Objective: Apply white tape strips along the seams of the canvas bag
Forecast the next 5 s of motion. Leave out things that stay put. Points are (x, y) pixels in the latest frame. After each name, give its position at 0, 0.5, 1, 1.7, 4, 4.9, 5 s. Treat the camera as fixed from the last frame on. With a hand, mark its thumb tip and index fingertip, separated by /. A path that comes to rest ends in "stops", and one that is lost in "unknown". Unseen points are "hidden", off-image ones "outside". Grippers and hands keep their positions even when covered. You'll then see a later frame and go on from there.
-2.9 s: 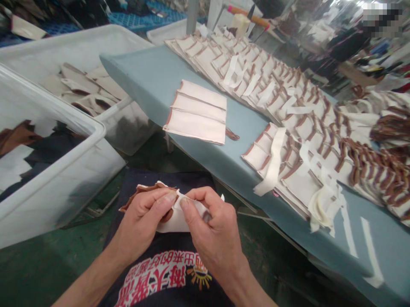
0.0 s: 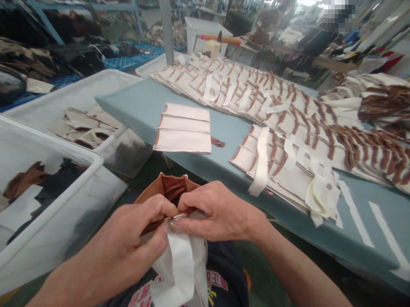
cream canvas bag with brown lining and white strap: (181, 246) (175, 244) (172, 246) (176, 251) (171, 251) (174, 259) (176, 259)
left hand: (165, 221)/(177, 230) (161, 218)/(169, 224) (158, 226)/(170, 232) (164, 231)/(177, 228) unknown
right hand: (167, 225)/(189, 227) (167, 213)/(181, 228) (168, 204)/(183, 228) (165, 216)/(186, 226) (178, 245)/(202, 232) (173, 238)/(194, 222) (173, 238)/(194, 223)

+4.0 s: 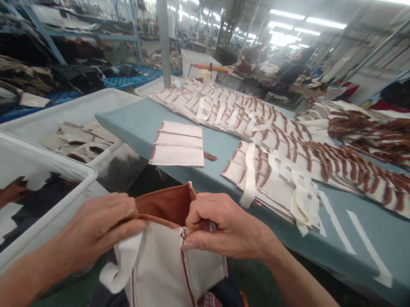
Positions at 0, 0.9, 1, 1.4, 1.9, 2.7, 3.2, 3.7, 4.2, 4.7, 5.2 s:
cream canvas bag with brown lining and white strap: (168, 256) (170, 267) (171, 266) (173, 264) (169, 265) (163, 268) (160, 268) (156, 273) (154, 279) (164, 269) (170, 256)
right hand: (174, 249)/(195, 239) (169, 244)/(188, 232) (169, 245)/(189, 232) (181, 228)/(192, 232) (180, 224)/(188, 230) (172, 236)/(179, 234) (160, 236)/(173, 234) (169, 236)/(168, 246) (168, 237)/(168, 249) (187, 209)/(192, 221) (184, 233)/(198, 238)

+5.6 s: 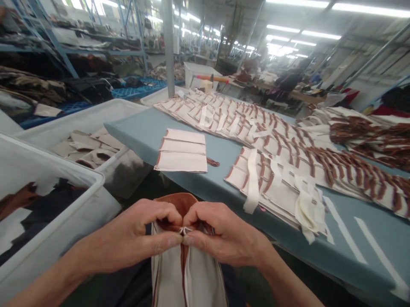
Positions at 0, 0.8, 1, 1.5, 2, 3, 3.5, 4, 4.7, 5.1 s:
cream canvas bag with brown lining and white strap: (183, 263) (178, 261) (177, 262) (177, 261) (174, 260) (178, 263) (178, 265) (177, 269) (181, 270) (182, 273)
left hand: (177, 231)/(172, 242) (177, 219)/(167, 231) (174, 223)/(172, 233) (167, 218)/(163, 233) (166, 218)/(170, 224) (165, 219)/(160, 228) (167, 222)/(162, 238) unknown
right hand: (180, 239)/(188, 239) (182, 223)/(183, 216) (180, 224)/(180, 212) (181, 224)/(181, 223) (177, 226)/(183, 228) (176, 224)/(185, 229) (178, 220)/(179, 229) (173, 235)/(179, 237) (181, 240)/(183, 237) (180, 242)/(184, 242)

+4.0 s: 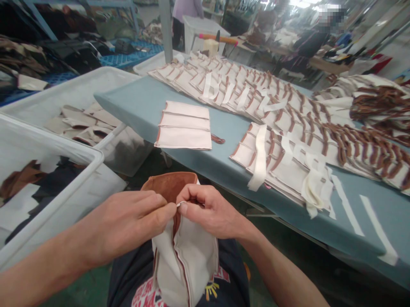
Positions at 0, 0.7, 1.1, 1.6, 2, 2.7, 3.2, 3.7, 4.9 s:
cream canvas bag with brown lining and white strap: (182, 244) (186, 246) (187, 248) (189, 249) (194, 248) (203, 240) (199, 240) (192, 239) (182, 236)
right hand: (176, 212)/(182, 214) (185, 217)/(187, 214) (184, 219)/(188, 218) (185, 216)/(191, 217) (190, 212)/(195, 213) (200, 201)/(205, 214) (198, 202)/(200, 210) (193, 216)/(198, 225) (195, 208)/(207, 209)

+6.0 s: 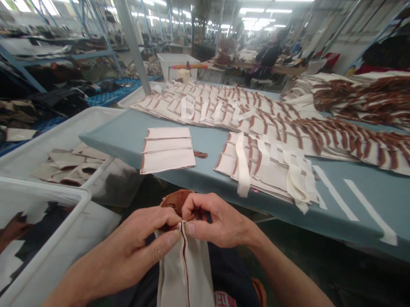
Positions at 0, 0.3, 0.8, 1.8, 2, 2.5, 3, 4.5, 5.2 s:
cream canvas bag with brown lining and white strap: (184, 258) (183, 257) (179, 258) (176, 257) (177, 258) (177, 259) (176, 258) (172, 261) (172, 259)
left hand: (177, 227)/(181, 239) (173, 222)/(168, 247) (172, 220)/(167, 244) (167, 219)/(167, 241) (169, 222)/(165, 244) (173, 222)/(161, 241) (171, 221)/(162, 244) (167, 220)/(159, 240) (167, 217)/(160, 234)
right hand: (177, 233)/(190, 225) (175, 238)/(183, 226) (159, 242)/(180, 225) (169, 228)/(180, 225) (166, 228)/(180, 226) (161, 220)/(181, 223) (158, 216)/(182, 226) (154, 226)/(175, 225) (154, 226)/(174, 223)

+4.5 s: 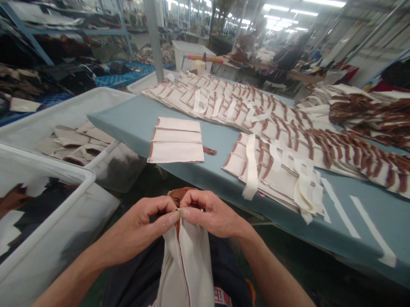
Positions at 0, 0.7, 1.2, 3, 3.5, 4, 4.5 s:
cream canvas bag with brown lining and white strap: (184, 254) (183, 252) (180, 249) (181, 258) (176, 259) (161, 264) (168, 263)
right hand: (170, 217)/(187, 218) (169, 216)/(185, 216) (170, 214)/(183, 214) (178, 225)/(186, 225) (177, 223)/(182, 223) (167, 232)/(167, 241) (171, 227)/(168, 235)

